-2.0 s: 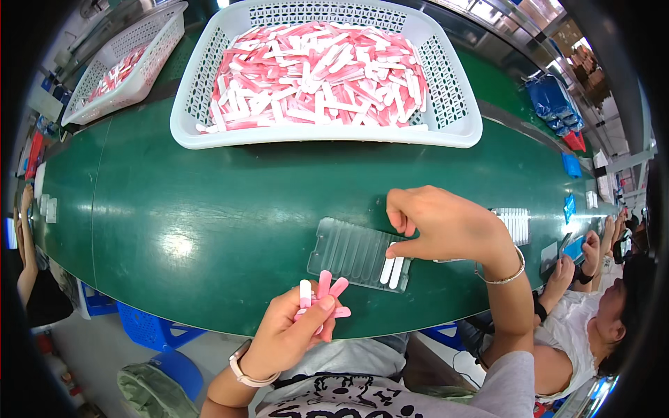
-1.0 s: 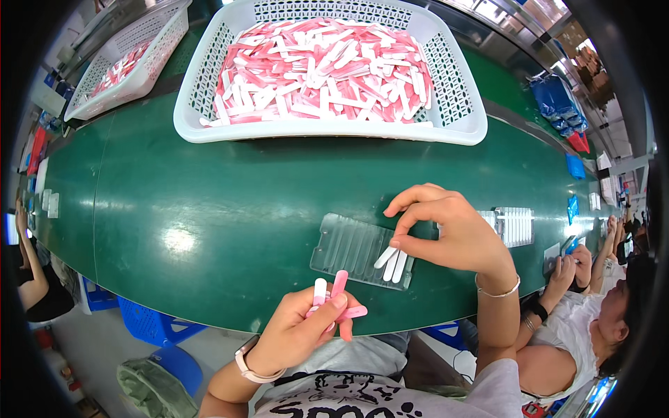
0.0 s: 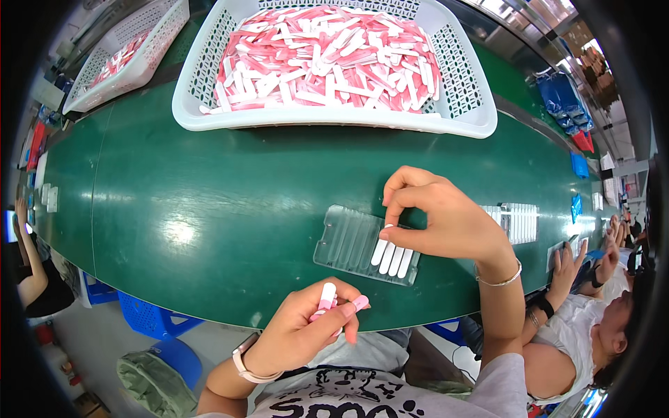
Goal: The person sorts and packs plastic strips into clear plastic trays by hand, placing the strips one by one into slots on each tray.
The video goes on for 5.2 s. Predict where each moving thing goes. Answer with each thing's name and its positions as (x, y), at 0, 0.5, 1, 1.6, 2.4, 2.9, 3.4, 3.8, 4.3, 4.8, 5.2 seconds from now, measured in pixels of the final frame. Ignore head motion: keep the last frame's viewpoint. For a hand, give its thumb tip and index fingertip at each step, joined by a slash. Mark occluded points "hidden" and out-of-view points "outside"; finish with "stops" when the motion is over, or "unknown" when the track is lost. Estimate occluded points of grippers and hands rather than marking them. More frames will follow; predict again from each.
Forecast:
bunch of pink and white strips: (332, 305) (332, 304) (308, 292) (304, 294) (329, 301) (332, 287) (320, 286) (310, 282) (321, 294) (309, 290) (294, 281)
pink and white plastic strip: hidden hidden (377, 222) (363, 241) stops
pink and white plastic strip: hidden hidden hidden hidden hidden hidden (355, 276) (380, 239) (375, 249) stops
pink and white plastic strip: hidden hidden hidden hidden hidden hidden hidden hidden (351, 286) (369, 248) (361, 244)
left hand: (354, 307)/(368, 307) (352, 304)/(355, 308) (317, 275)/(332, 266) (304, 260)/(332, 263) (330, 267)/(358, 257) (349, 292)/(366, 292) (346, 289)/(356, 288) (334, 282)/(344, 283) (348, 298)/(353, 293) (336, 293)/(345, 291) (320, 282)/(331, 278)
right hand: (390, 236)/(401, 228) (388, 232)/(402, 215) (394, 253)/(393, 239) (363, 291)/(379, 273) (355, 316)/(350, 297) (366, 264)/(360, 254) (370, 277)/(360, 267) (385, 280)/(381, 265) (360, 287)/(362, 271) (381, 235)/(380, 227) (355, 276)/(361, 262)

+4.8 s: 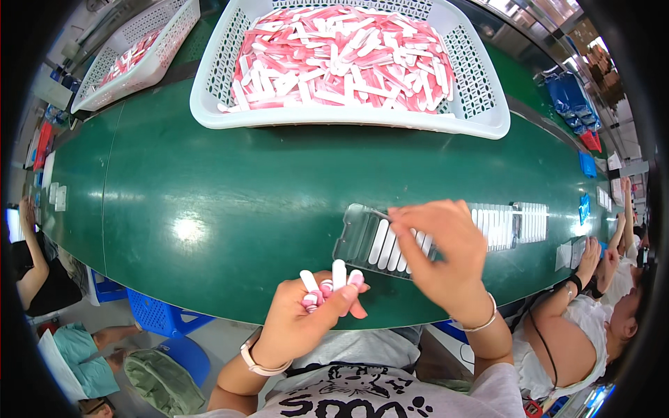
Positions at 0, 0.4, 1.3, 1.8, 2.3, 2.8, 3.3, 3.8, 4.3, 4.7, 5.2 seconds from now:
bunch of pink and white strips: (327, 287) (313, 278) (306, 248) (306, 247) (309, 247) (296, 250) (295, 254) (314, 258) (432, 224) (418, 235) (365, 294)
clear slotted plastic tray: (385, 242) (385, 242) (385, 242) (385, 242) (385, 242) (385, 242) (385, 242) (409, 245) (495, 226) (500, 221) (500, 221)
clear slotted plastic tray: hidden hidden hidden hidden (561, 183) (561, 183) (561, 183) (561, 183) (552, 175) (547, 158) (399, 255)
clear slotted plastic tray: (488, 227) (488, 227) (488, 227) (488, 227) (488, 227) (488, 227) (488, 227) (484, 229) (536, 216) stops
pink and white plastic strip: (408, 250) (408, 250) (408, 250) (408, 250) (408, 250) (408, 250) (408, 250) (424, 243) hidden hidden hidden
pink and white plastic strip: (397, 248) (397, 248) (397, 248) (397, 248) (397, 248) (397, 248) (397, 248) (412, 242) hidden hidden hidden
left hand: (355, 290)/(362, 288) (339, 279)/(350, 275) (327, 243)/(324, 254) (323, 242)/(324, 251) (328, 245)/(328, 248) (314, 247)/(316, 258) (313, 248)/(313, 263) (330, 252)/(330, 261) (447, 229)/(442, 233) (437, 234)/(439, 242) (372, 281)/(385, 313)
right hand: (399, 233)/(399, 225) (372, 273)/(378, 260) (353, 276)/(371, 245) (355, 285)/(370, 249) (355, 288)/(372, 244) (411, 281)/(419, 252) (394, 294)/(397, 259) (469, 248)/(471, 198) (550, 179)/(552, 164) (544, 192)/(551, 150) (425, 285)/(418, 239)

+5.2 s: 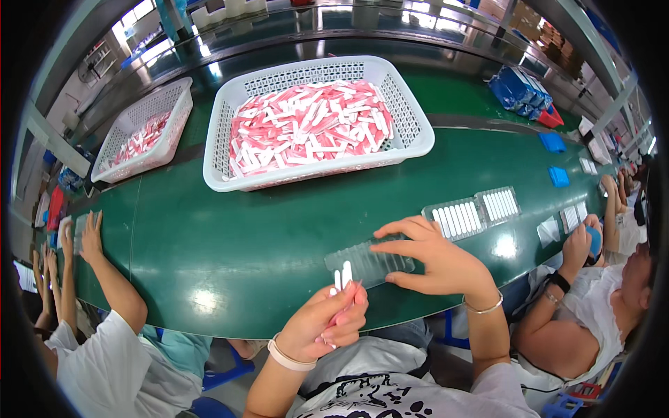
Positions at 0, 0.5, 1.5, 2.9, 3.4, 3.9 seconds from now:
bunch of pink and white strips: (342, 291) (361, 292) (334, 291) (322, 295) (322, 297) (316, 298)
pink and white plastic strip: hidden (374, 288) (396, 254) (386, 264) stops
left hand: (347, 282)/(359, 302) (361, 278)/(381, 299) (351, 285)/(357, 289) (343, 289)/(348, 285) (347, 292)/(356, 285) (309, 275)/(338, 276)
right hand: (399, 283)/(379, 245) (391, 273)/(387, 269) (405, 240)/(394, 241) (388, 260)/(389, 250) (374, 273)/(373, 262) (375, 291)/(377, 282)

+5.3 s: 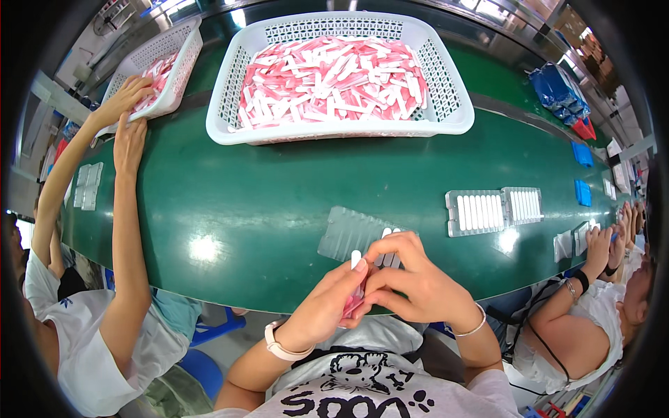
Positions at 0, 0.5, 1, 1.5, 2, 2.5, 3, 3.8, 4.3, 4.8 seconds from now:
bunch of pink and white strips: (354, 287) (325, 275) (315, 272) (312, 274) (320, 273) (313, 273) (311, 278) (299, 268) stops
pink and white plastic strip: hidden (370, 268) (380, 238) (374, 243) stops
pink and white plastic strip: hidden hidden hidden hidden hidden hidden (349, 270) (365, 234) (349, 234) (349, 234)
left hand: (360, 258)/(382, 282) (350, 269)/(360, 278) (332, 266)/(345, 270) (330, 269)/(335, 277) (339, 265)/(350, 266) (333, 266)/(344, 263) (337, 270)/(348, 271) (317, 259)/(337, 260) stops
right hand: (372, 295)/(377, 291) (384, 275)/(378, 262) (394, 234)/(390, 230) (371, 249)/(373, 228) (380, 252)/(380, 243) (371, 283)/(368, 263) (357, 279)/(357, 265) (365, 260)/(364, 245) (367, 263)/(375, 251) (354, 274)/(358, 241)

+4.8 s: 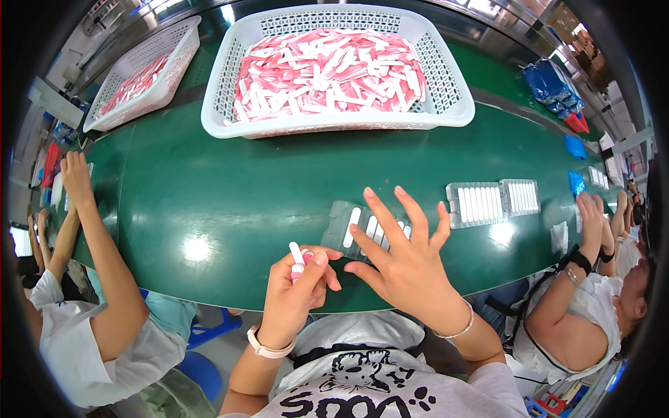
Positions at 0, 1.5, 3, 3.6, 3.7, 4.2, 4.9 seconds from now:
bunch of pink and white strips: (300, 263) (289, 268) (312, 257) (317, 265) (302, 261) (286, 256) (289, 257)
pink and white plastic strip: hidden hidden (361, 232) (359, 190) (346, 172) (340, 170) (364, 205)
left hand: (318, 254)/(337, 255) (233, 238)/(270, 254) (316, 242)/(339, 258) (351, 264)/(358, 273) (337, 254)/(346, 264) (313, 244)/(329, 250) (319, 245)/(328, 254)
right hand: (357, 269)/(361, 236) (311, 290)/(322, 269) (375, 269)/(383, 276) (378, 268)/(377, 257) (391, 240)/(392, 230) (348, 184)/(349, 148) (374, 210)/(370, 201)

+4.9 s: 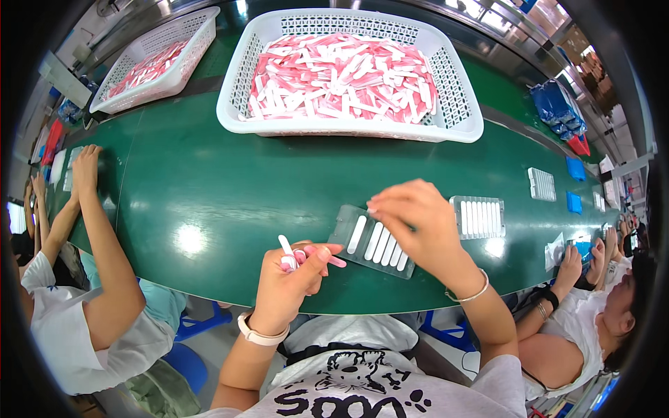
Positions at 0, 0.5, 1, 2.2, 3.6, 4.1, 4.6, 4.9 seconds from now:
bunch of pink and white strips: (295, 256) (298, 253) (303, 256) (290, 254) (371, 251) (381, 259) (290, 287) (298, 285)
clear slotted plastic tray: (374, 241) (374, 241) (374, 241) (374, 241) (438, 224) (436, 223) (442, 222) (435, 223)
clear slotted plastic tray: (541, 184) (541, 184) (541, 184) (541, 184) (537, 184) (513, 193) (347, 267) (353, 265)
pink and white plastic strip: (373, 241) hidden hidden hidden (436, 224) (436, 222) (431, 223) (428, 224)
pink and white plastic strip: (356, 234) (356, 234) (356, 234) (356, 234) (423, 227) stops
pink and white plastic strip: (373, 211) (365, 237) hidden (366, 237) (425, 225) (425, 223) hidden hidden
pink and white plastic strip: hidden (325, 255) (324, 243) (348, 230) (410, 226) stops
left hand: (326, 247)/(333, 256) (309, 238)/(332, 254) (323, 248)/(337, 265) (312, 240)/(324, 240) (400, 257)/(390, 223) (383, 257)/(393, 229) (323, 295)/(302, 242) (324, 302)/(314, 245)
right hand: (381, 217)/(379, 208) (378, 262)/(375, 248) (348, 262)/(347, 254) (352, 226)/(357, 194) (535, 197)/(534, 164) (508, 224)/(514, 168) (373, 294)/(371, 249) (432, 264)/(455, 221)

